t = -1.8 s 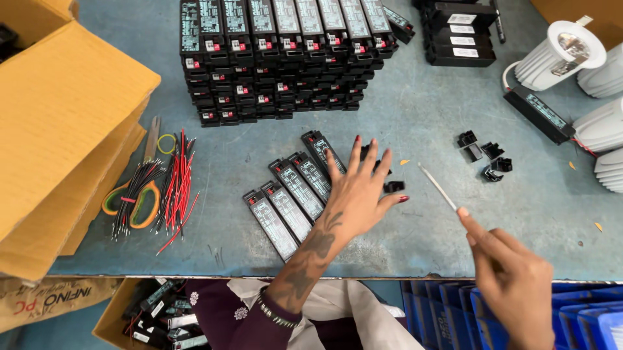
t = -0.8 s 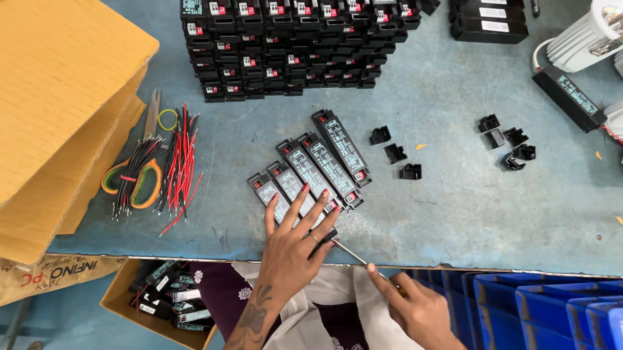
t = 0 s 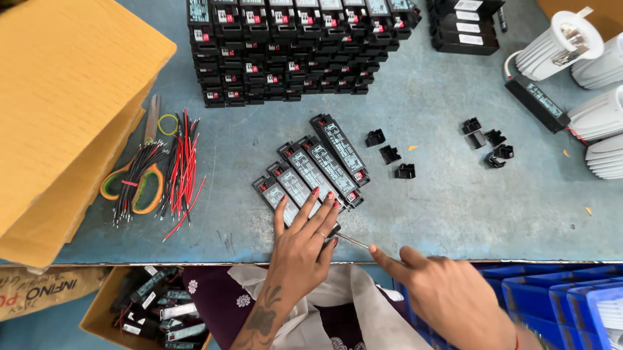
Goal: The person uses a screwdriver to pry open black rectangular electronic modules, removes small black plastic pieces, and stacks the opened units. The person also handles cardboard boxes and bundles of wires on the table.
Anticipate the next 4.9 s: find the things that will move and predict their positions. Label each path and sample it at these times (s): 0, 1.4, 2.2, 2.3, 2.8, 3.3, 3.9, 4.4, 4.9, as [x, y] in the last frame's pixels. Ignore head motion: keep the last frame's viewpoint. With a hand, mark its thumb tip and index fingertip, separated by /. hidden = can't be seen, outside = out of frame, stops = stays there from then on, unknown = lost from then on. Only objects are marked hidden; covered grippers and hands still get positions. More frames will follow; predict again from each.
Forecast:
yellow-handled screwdriver: [365, 246] [372, 265] [357, 269] [354, 271] [356, 269] [353, 255] [476, 185] [420, 196] [401, 193]
small black plastic cap: [332, 229] [378, 177] [378, 177] [378, 177] [378, 177] [378, 177] [378, 177] [382, 176] [388, 174]
small black plastic cap: hidden [326, 239] [312, 249] [313, 248] [312, 248] [313, 245] [390, 194] [415, 174] [415, 174]
left hand: [331, 240]/[335, 206] [338, 244]/[337, 207] [322, 262]/[322, 219] [321, 263]/[321, 219] [323, 261]/[319, 219] [322, 252]/[316, 218] [391, 192]/[383, 186] [360, 161]/[363, 139] [359, 163]/[358, 142]
right hand: [415, 284]/[371, 242] [421, 288]/[385, 261] [393, 297]/[367, 271] [380, 299]/[361, 273] [404, 306]/[362, 267] [413, 275]/[361, 248] [494, 218]/[484, 191] [454, 228]/[430, 194] [437, 221]/[408, 189]

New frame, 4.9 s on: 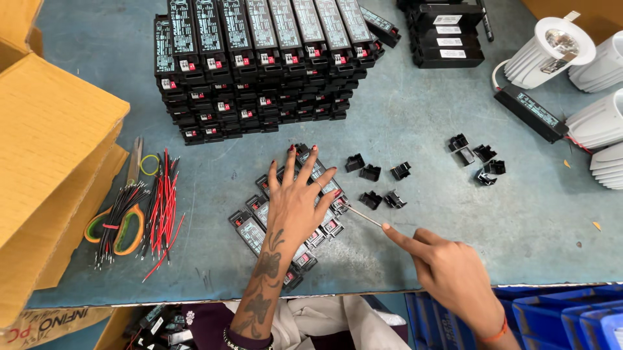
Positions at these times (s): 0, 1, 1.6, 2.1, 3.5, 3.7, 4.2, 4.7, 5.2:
yellow-handled screwdriver: [377, 224] [374, 219] [371, 213] [374, 235] [376, 237] [360, 257] [348, 245] stops
left hand: [333, 193]/[332, 171] [334, 193]/[330, 171] [332, 195]/[329, 171] [331, 194]/[329, 171] [332, 195]/[326, 168] [325, 195]/[319, 169] [319, 210]/[309, 178] stops
right hand: [415, 252]/[383, 219] [429, 251]/[380, 214] [425, 234]/[372, 205] [434, 264]/[377, 226] [435, 269]/[376, 229] [426, 284]/[364, 244] [408, 274]/[349, 238] stops

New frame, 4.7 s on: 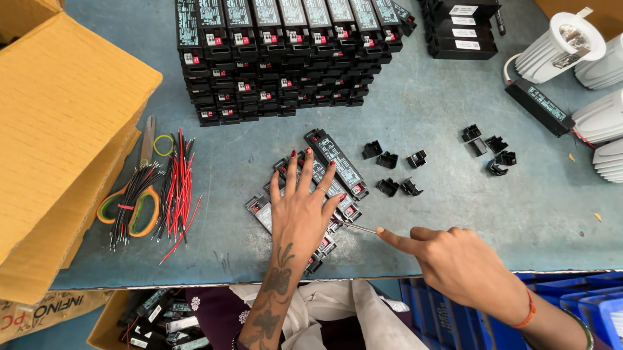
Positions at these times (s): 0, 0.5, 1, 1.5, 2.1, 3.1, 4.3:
yellow-handled screwdriver: [372, 231] [371, 230] [372, 252] [368, 252] [364, 258] [354, 272] [447, 172]
left hand: [342, 195]/[332, 163] [342, 195]/[332, 163] [326, 213]/[315, 183] [325, 219]/[315, 189] [322, 220]/[310, 190] [308, 226]/[299, 198] [305, 229]/[297, 201]
right hand: [431, 258]/[374, 223] [432, 258]/[375, 222] [431, 279]/[377, 245] [427, 280]/[374, 246] [416, 296]/[376, 255] [406, 305]/[357, 267] [468, 213]/[451, 184]

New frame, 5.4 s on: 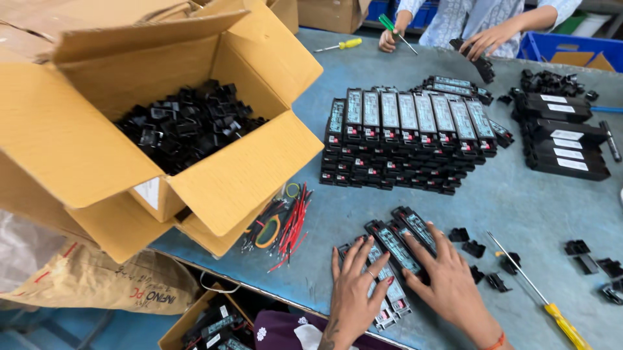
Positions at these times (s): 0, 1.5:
left hand: [388, 280]/[386, 254] [366, 279]/[367, 259]

